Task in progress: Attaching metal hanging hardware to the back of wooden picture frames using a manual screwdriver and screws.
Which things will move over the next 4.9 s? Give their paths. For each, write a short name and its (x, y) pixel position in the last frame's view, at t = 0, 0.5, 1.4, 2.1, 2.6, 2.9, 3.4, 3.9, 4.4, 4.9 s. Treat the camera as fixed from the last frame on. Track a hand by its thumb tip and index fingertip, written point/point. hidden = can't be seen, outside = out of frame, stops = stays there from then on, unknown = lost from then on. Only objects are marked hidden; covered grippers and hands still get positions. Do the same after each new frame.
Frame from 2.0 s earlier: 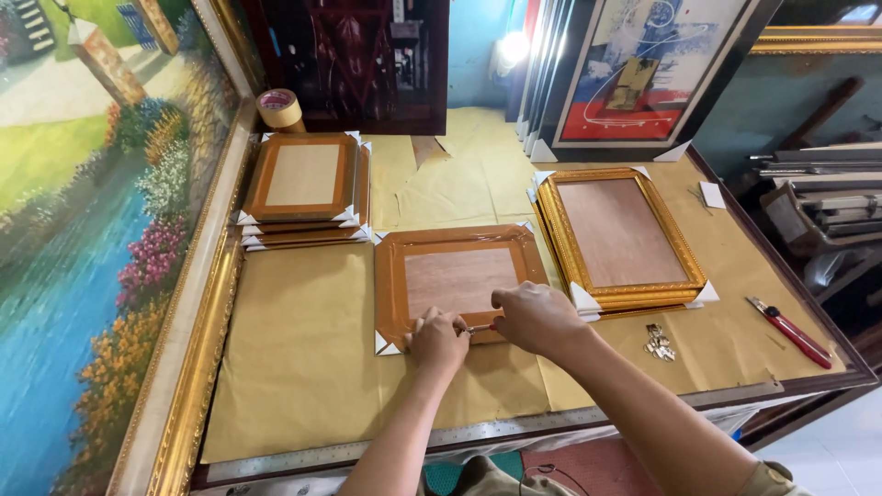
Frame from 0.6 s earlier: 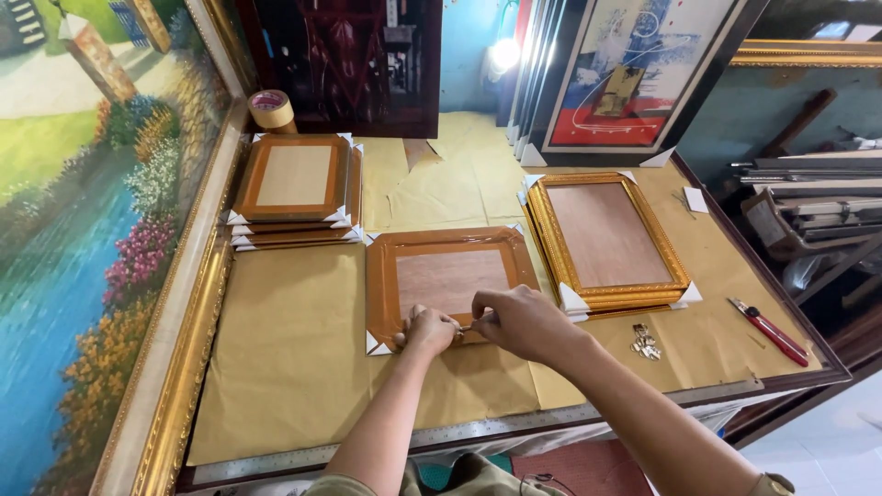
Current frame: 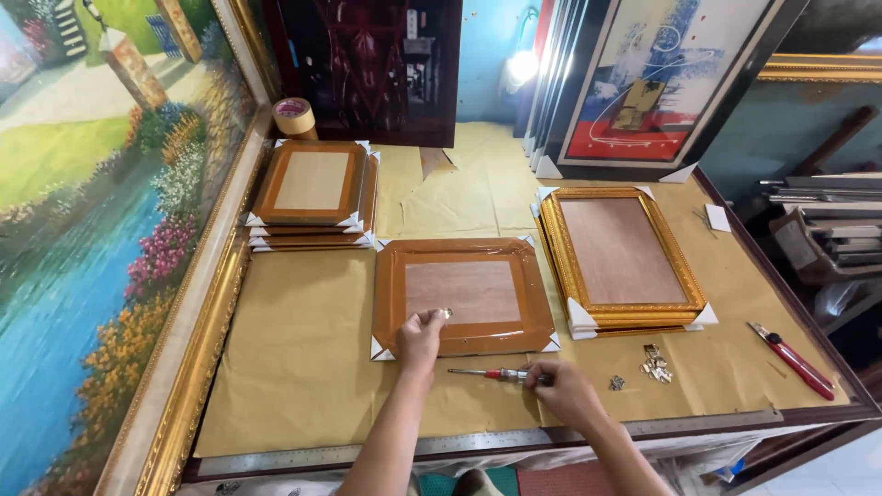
wooden picture frame with taped back and white corners: (462, 293) (462, 293) (462, 293) (462, 293) (462, 293) (462, 293) (462, 293) (462, 293) (455, 284) (422, 265)
small metal hanger: (445, 314) (488, 323) (506, 322) (562, 352) (640, 373) (678, 348) hidden hidden hidden hidden
left hand: (444, 312)/(442, 315) (484, 318)/(485, 321) (507, 332)/(508, 323) (568, 357)/(566, 345) (647, 376)/(646, 366) (678, 359)/(676, 348) (571, 352)/(570, 358) (467, 380)/(466, 375) (461, 335)/(476, 340) (359, 327)/(362, 330)
right hand: (534, 389)/(528, 390) (505, 332)/(495, 338) (510, 330)/(515, 323) (633, 384)/(636, 367) (697, 392)/(692, 389) (704, 417)/(694, 407) (645, 379)/(630, 373) (560, 334)/(566, 342) (531, 321)/(518, 337) (483, 307)/(468, 337)

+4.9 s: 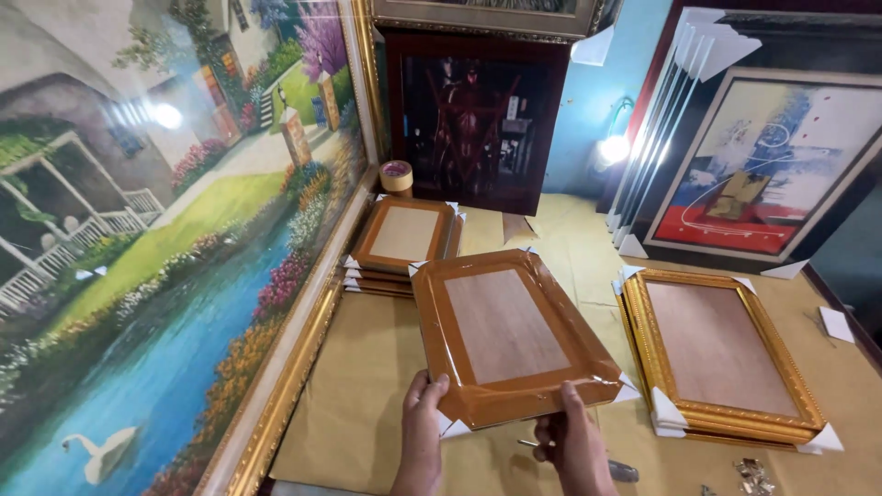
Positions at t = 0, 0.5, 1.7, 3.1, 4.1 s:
wooden picture frame with taped back and white corners: (504, 328) (438, 330) (440, 244) (403, 237) (403, 237)
left hand: (444, 379)/(446, 383) (358, 365)/(353, 377) (376, 307)/(385, 306) (414, 372)/(404, 354) (420, 421)/(419, 392)
right hand: (567, 381)/(548, 409) (530, 378)/(511, 380) (500, 253)/(490, 261) (476, 309)/(472, 308) (499, 458)/(499, 444)

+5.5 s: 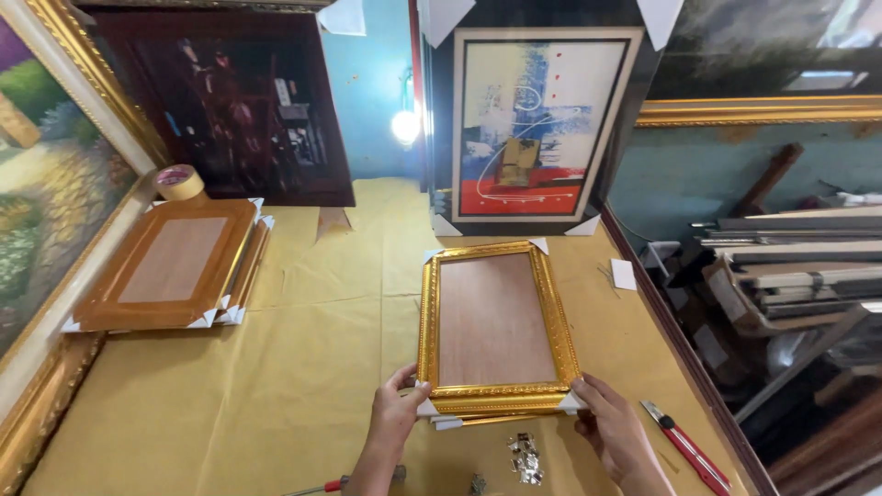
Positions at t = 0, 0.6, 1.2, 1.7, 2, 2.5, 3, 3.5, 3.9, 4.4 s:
gold picture frame with taped back and metal hangers: (493, 321) (363, 305) (308, 349) (286, 352) stops
screwdriver with grey and red handle: (345, 482) (345, 482) (337, 482) (352, 401) (351, 388) (306, 392) (305, 396) stops
left hand: (429, 383)/(419, 364) (289, 351)/(335, 333) (233, 399)/(240, 401) (298, 469)/(296, 433) (314, 473)/(307, 432) (313, 476)/(304, 426) (312, 475)/(304, 424) (315, 474)/(307, 423) stops
right hand: (574, 381)/(567, 378) (312, 406)/(343, 355) outside/(325, 476) (324, 424)/(342, 411) (319, 396)/(334, 378) (278, 400)/(287, 381) (267, 410)/(279, 390) (268, 411)/(280, 392) (271, 386)/(327, 402) (290, 403)/(307, 401)

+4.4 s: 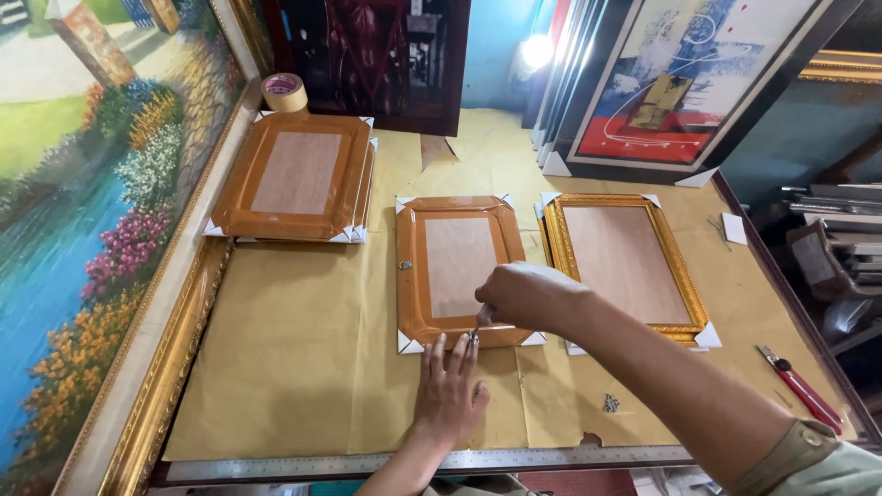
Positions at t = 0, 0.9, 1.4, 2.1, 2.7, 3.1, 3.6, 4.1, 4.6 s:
right hand: (491, 313)/(506, 314) (509, 305)/(485, 312) (494, 303)/(483, 315) (480, 306)/(487, 305) (467, 283)/(513, 296) (478, 324)/(486, 309) (459, 319)/(451, 258) (483, 318)/(499, 310) (488, 318)/(465, 308)

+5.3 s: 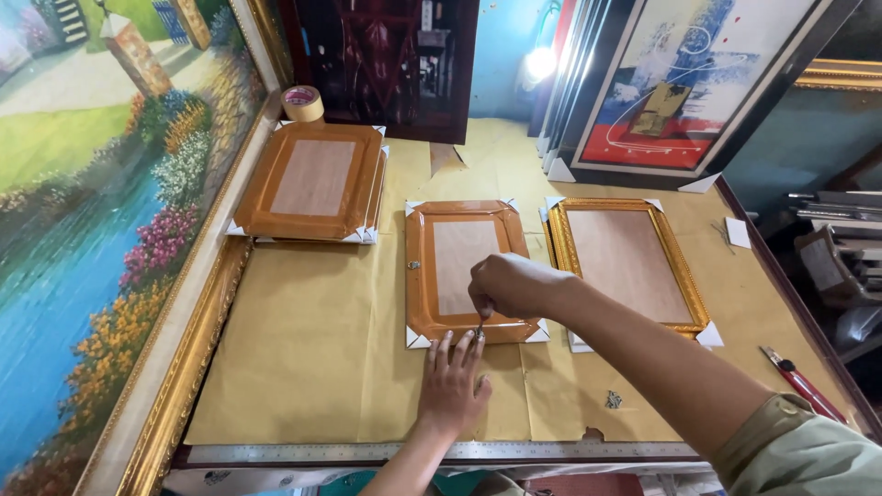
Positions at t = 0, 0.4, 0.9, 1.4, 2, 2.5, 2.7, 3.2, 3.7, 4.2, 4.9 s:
right hand: (511, 294)/(491, 319) (473, 327)/(457, 243) (495, 299)/(483, 288) (467, 312)/(482, 237) (524, 292)/(495, 312) (531, 281)/(484, 270) (479, 290)/(492, 269) (515, 295)/(456, 270) (485, 294)/(494, 276) (499, 304)/(450, 257) (492, 310)/(491, 301)

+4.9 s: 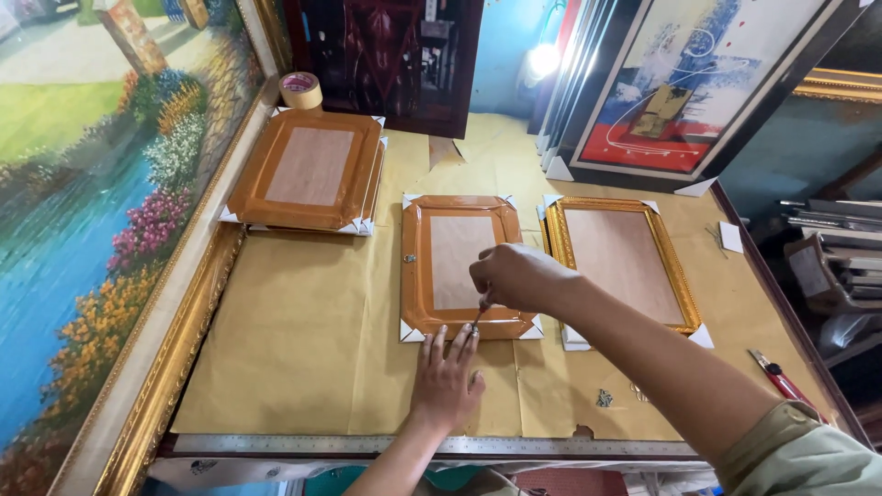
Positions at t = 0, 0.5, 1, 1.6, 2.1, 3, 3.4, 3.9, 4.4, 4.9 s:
right hand: (489, 305)/(488, 296) (471, 311)/(455, 243) (485, 307)/(483, 274) (456, 298)/(480, 243) (514, 281)/(487, 311) (481, 301)/(471, 277) (506, 309)/(452, 268) (500, 291)/(497, 286) (497, 294)/(468, 316) (505, 296)/(485, 290)

